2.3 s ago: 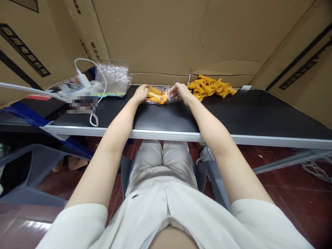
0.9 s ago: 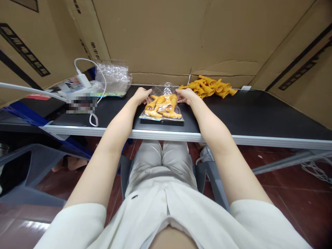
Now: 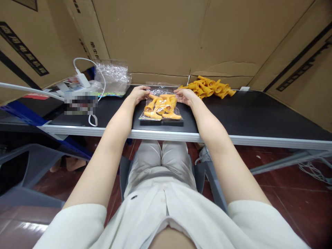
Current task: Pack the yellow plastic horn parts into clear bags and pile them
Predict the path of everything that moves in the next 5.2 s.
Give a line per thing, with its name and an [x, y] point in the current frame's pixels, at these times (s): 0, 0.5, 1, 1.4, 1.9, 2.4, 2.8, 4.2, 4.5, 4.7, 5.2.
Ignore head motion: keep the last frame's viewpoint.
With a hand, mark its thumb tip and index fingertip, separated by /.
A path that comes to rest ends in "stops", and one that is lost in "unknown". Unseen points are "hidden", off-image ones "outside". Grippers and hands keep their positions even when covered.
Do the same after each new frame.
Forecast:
clear bag of yellow horn parts: [161, 107] [162, 107] [161, 107] [161, 107] [161, 107] [160, 106] [168, 92] [246, 92] stops
left hand: [151, 94]/[150, 89] [149, 97]/[150, 93] [147, 99]/[149, 98] [151, 96]/[153, 97] [150, 100]/[152, 95] [152, 90]/[156, 87] [144, 84]/[144, 78] [151, 94]/[151, 87] [144, 95]/[142, 87] [139, 98]/[130, 89] [137, 97]/[131, 88]
right hand: [177, 96]/[174, 92] [178, 99]/[176, 95] [172, 93]/[172, 98] [168, 96]/[167, 95] [164, 101]/[161, 96] [159, 98]/[162, 102] [173, 83]/[173, 83] [232, 83]/[231, 83] unknown

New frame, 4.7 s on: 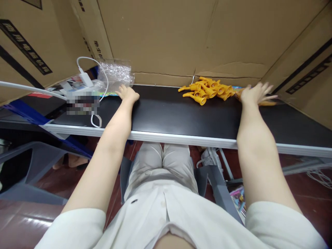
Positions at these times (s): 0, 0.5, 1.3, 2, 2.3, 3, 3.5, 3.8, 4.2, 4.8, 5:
clear plastic bag with colorful header: hidden [116, 77] [140, 86] [160, 93] [156, 93] [154, 93] [161, 95] stops
yellow plastic horn part: [196, 98] [196, 98] [194, 97] [188, 93] [182, 99] [182, 97] [173, 99] [163, 97] [156, 96] [153, 95] [153, 96]
right hand: [253, 89]/[257, 83] [223, 77]/[219, 75] [191, 101]/[197, 100] [186, 98]/[191, 95] [181, 105]/[186, 102] [181, 102]/[185, 99] [175, 104]/[178, 101] [168, 101]/[171, 101] [160, 99]/[163, 99] [162, 103]/[158, 93] [163, 103]/[157, 94]

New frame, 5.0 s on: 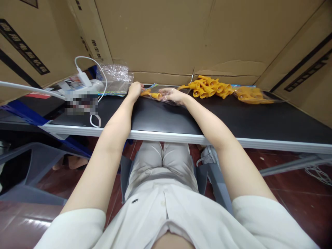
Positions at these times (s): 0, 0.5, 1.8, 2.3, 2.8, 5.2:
yellow plastic horn part: [189, 86] [188, 86] [191, 78] [174, 93] [170, 99] [155, 90]
right hand: [162, 102]/[156, 93] [185, 81]/[189, 81] [191, 78]/[200, 78] [176, 96]/[176, 91] [171, 90]/[175, 96] unknown

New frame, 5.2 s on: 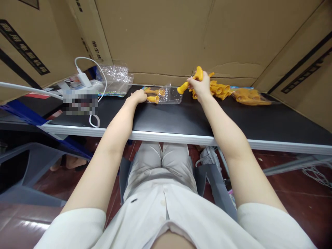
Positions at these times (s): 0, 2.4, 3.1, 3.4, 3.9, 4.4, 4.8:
yellow plastic horn part: hidden [169, 98] [160, 95] [157, 93] stops
left hand: [145, 97]/[145, 94] [152, 99]/[150, 92] [151, 98]/[150, 91] [150, 97]/[150, 90] [151, 98]/[150, 88] [151, 95]/[152, 89] [150, 96]/[154, 91]

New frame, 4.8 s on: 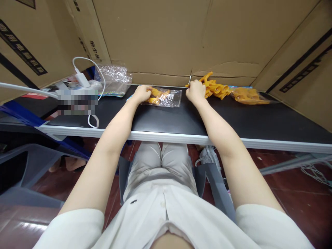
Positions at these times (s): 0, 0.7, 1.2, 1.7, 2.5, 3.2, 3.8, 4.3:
yellow plastic horn part: [197, 86] [196, 81] [186, 101] [174, 96] [168, 100] [161, 100] stops
left hand: [149, 96]/[153, 91] [152, 95]/[152, 89] [154, 95]/[153, 90] [154, 93]/[154, 88] [156, 89]/[155, 87] [153, 86]/[154, 87] [149, 88]/[153, 92] [150, 89]/[152, 91]
right hand: [187, 90]/[186, 89] [193, 78]/[195, 73] [179, 102]/[179, 96] [175, 102]/[175, 99] [170, 103]/[170, 101] [168, 103]/[172, 99] [196, 88]/[198, 86] [201, 81]/[206, 79]

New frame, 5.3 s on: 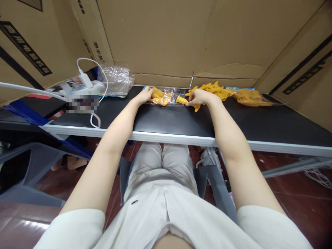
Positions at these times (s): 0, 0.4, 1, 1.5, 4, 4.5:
yellow plastic horn part: [187, 102] [177, 98] [172, 99] [170, 101] [167, 100] [165, 100]
left hand: [152, 90]/[154, 91] [155, 89]/[156, 92] [157, 88]/[158, 93] [164, 93]/[163, 89] [161, 87]/[163, 92] [153, 91]/[157, 94]
right hand: [184, 107]/[188, 103] [180, 102]/[184, 100] [174, 102]/[177, 100] [174, 105]/[174, 101] [179, 97]/[177, 96] [177, 97]/[180, 98]

